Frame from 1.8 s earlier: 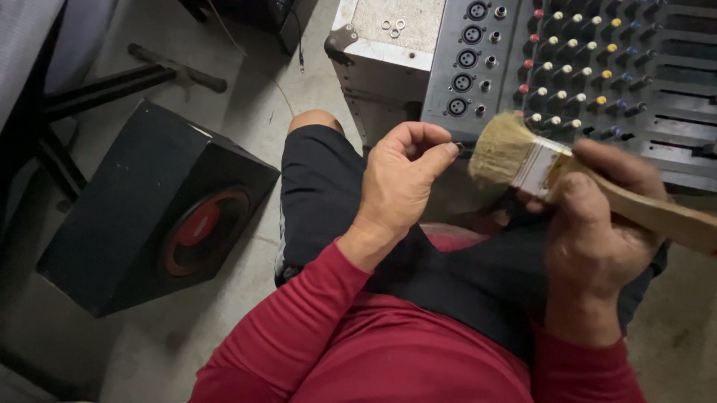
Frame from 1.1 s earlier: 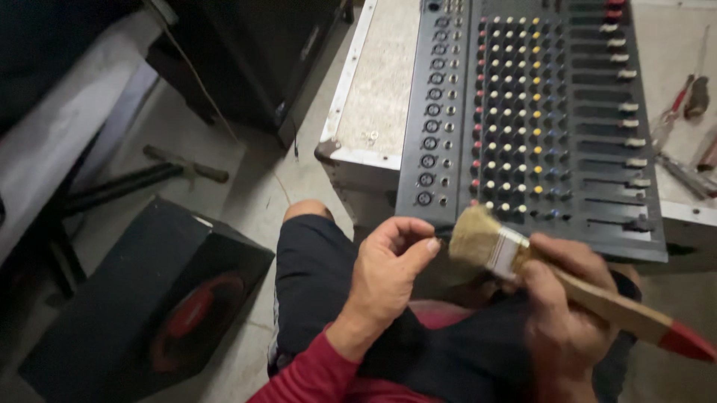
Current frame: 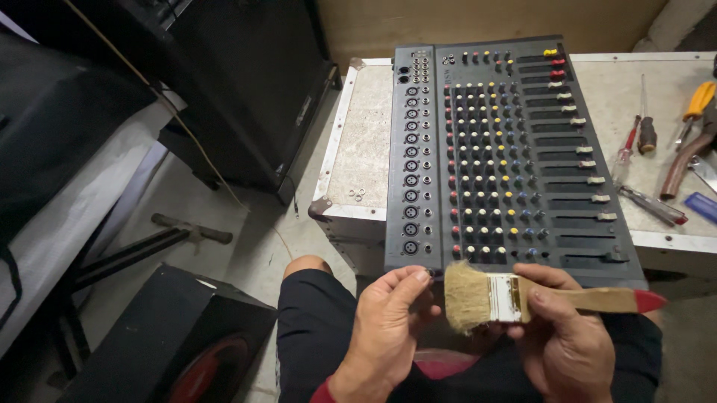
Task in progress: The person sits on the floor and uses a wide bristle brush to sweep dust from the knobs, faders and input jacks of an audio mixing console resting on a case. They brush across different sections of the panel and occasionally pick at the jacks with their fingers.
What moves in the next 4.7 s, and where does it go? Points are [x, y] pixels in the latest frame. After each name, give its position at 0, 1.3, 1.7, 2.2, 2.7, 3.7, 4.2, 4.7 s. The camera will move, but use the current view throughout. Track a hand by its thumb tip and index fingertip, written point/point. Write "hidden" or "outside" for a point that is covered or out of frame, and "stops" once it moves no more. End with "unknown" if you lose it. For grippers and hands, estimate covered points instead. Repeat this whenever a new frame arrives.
wide bristle brush with red-tipped wooden handle: [540, 300] [543, 331] [570, 264] [531, 247] [525, 252] [529, 233] [533, 228] [523, 236]
small metal jack nut: [431, 274] [435, 262] [453, 240] [406, 209] [421, 229] [425, 227] stops
left hand: [419, 275]/[423, 274] [428, 263]/[436, 268] [450, 244]/[458, 246] [398, 211]/[400, 216] [417, 233]/[422, 232] [418, 227]/[415, 221] stops
right hand: [543, 289]/[524, 270] [531, 322]/[528, 295] [564, 255]/[560, 229] [524, 240]/[531, 215] [508, 256]/[511, 229] [509, 237]/[516, 213] [521, 229]/[524, 202] [508, 237]/[522, 213]

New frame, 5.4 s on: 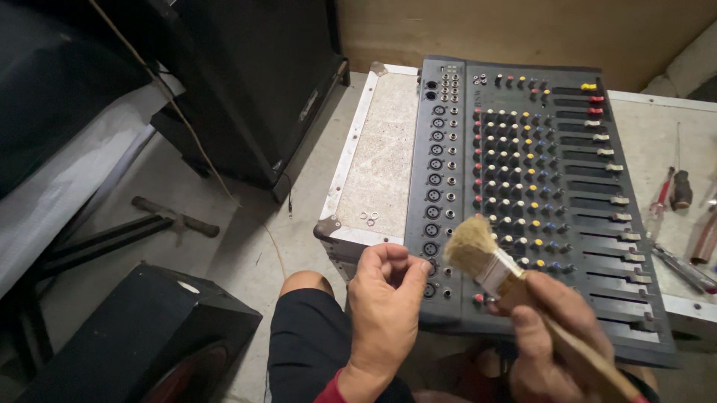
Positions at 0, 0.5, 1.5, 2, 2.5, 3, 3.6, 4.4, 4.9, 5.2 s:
wide bristle brush with red-tipped wooden handle: [529, 300] [535, 304] [544, 271] [553, 287] [539, 311] [533, 320] [549, 324] [539, 348] [532, 341] [523, 350]
small metal jack nut: [430, 264] [431, 263] [443, 265] [442, 268] [434, 271] [432, 270] [437, 283] [433, 295] stops
left hand: [424, 264]/[406, 253] [420, 258]/[408, 252] [435, 265]/[421, 254] [436, 266]/[423, 258] [430, 270]/[417, 264] [426, 272]/[413, 262] [431, 282]/[417, 271] [428, 295]/[429, 288] stops
right hand: [521, 310]/[533, 278] [529, 303]/[533, 279] [546, 266]/[532, 244] [561, 280]/[544, 259] [530, 311]/[534, 284] [518, 312]/[519, 294] [560, 322]/[549, 300] [535, 347]/[545, 315] [529, 339]/[534, 322] [509, 344]/[511, 321]

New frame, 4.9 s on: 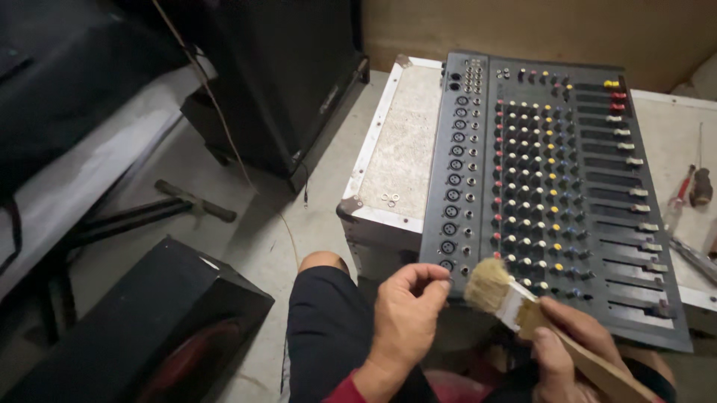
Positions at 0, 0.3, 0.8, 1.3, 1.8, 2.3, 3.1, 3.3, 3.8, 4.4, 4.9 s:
wide bristle brush with red-tipped wooden handle: [547, 329] [538, 336] [563, 343] [577, 342] [572, 321] [556, 329] [564, 320] [564, 321] [574, 325] [545, 340] [565, 323]
right hand: [544, 327]/[549, 311] [524, 331]/[526, 309] [553, 333]/[552, 316] [570, 334]/[570, 313] [561, 315]/[572, 291] [549, 326]/[547, 297] [558, 313]/[558, 288] [559, 319]/[559, 294] [564, 319]/[571, 295] [534, 336]/[532, 307] [556, 317]/[559, 292]

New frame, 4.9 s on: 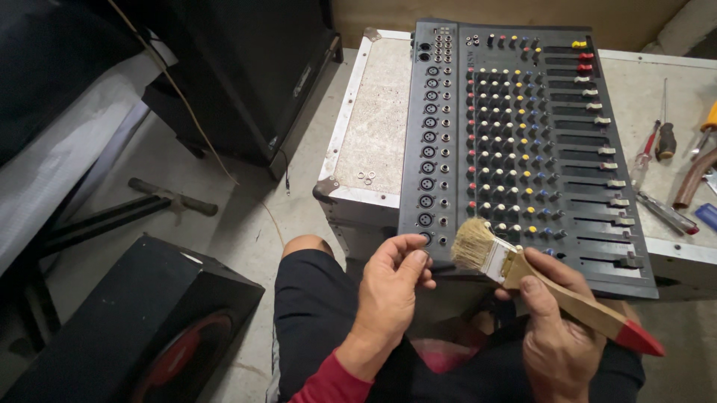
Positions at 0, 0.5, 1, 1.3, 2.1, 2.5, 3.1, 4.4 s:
wide bristle brush with red-tipped wooden handle: [540, 283] [529, 300] [548, 286] [529, 289] [543, 285] [525, 301] [542, 292] [529, 304]
left hand: [420, 252]/[426, 243] [423, 252]/[428, 251] [426, 252]/[432, 254] [428, 255]/[435, 256] [424, 251]/[430, 246] stops
right hand: [532, 278]/[534, 254] [525, 299]/[519, 271] [546, 284]/[546, 259] [522, 288]/[521, 264] [537, 280]/[536, 257] [521, 298]/[521, 271] [538, 293]/[537, 266] [525, 299]/[520, 278]

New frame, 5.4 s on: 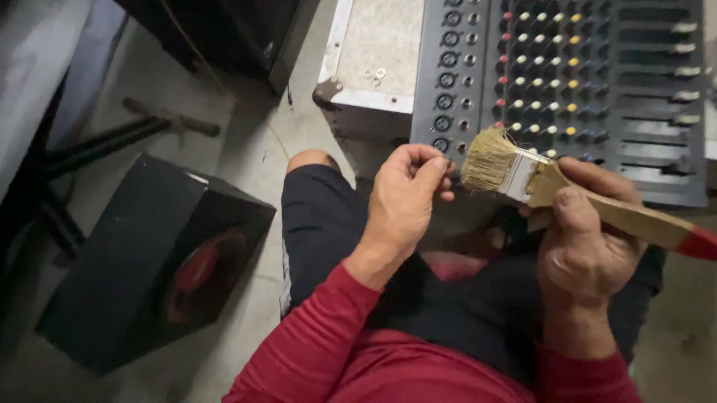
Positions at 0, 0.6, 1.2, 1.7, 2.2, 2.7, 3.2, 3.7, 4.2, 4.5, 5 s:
wide bristle brush with red-tipped wooden handle: [574, 193] [559, 209] [594, 184] [550, 126] [546, 99] [569, 108] [569, 103] [574, 93] [569, 102] [565, 108] [559, 113]
small metal jack nut: [447, 162] [433, 153] [418, 142] [372, 86] [370, 84] [368, 83] [369, 79] stops
left hand: [439, 159]/[442, 158] [446, 163]/[455, 155] [407, 141]/[415, 137] [364, 90]/[364, 89] [367, 84]/[365, 87] [364, 87]/[362, 86] [375, 79]/[373, 74] [442, 71]/[448, 52] [431, 86]/[446, 71] [425, 85]/[437, 68] [435, 90]/[448, 73]
right hand: [567, 195]/[573, 169] [562, 211]/[564, 192] [599, 179]/[604, 156] [542, 122]/[549, 98] [535, 90]/[536, 70] [562, 97]/[566, 79] [561, 92]/[565, 76] [567, 85]/[576, 65] [563, 93]/[573, 76] [557, 99]/[565, 82] [550, 106]/[562, 87]

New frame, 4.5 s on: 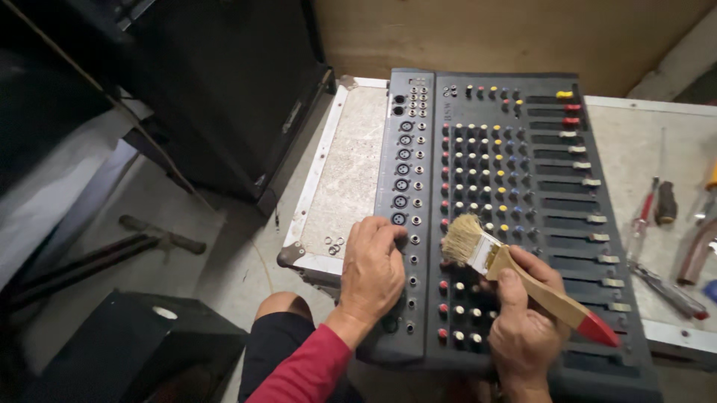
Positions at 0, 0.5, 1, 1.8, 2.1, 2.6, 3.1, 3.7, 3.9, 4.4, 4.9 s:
wide bristle brush with red-tipped wooden handle: [519, 275] [513, 283] [519, 281] [521, 279] [519, 274] [504, 255] [475, 256] [480, 220] stops
left hand: [391, 246]/[400, 233] [399, 253]/[409, 239] [397, 250]/[407, 230] [395, 250]/[404, 233] [400, 252]/[411, 236] [396, 253]/[410, 234] [403, 249]/[417, 238] [406, 249]/[417, 229] [407, 253]/[417, 234] stops
right hand: [510, 269]/[515, 251] [503, 277]/[512, 258] [507, 274]/[516, 255] [509, 272]/[517, 254] [508, 271]/[519, 249] [496, 267]/[505, 239] [491, 285]/[469, 247] [434, 258]/[437, 236] [432, 262]/[432, 237] [430, 264]/[430, 233] [434, 261]/[431, 231]

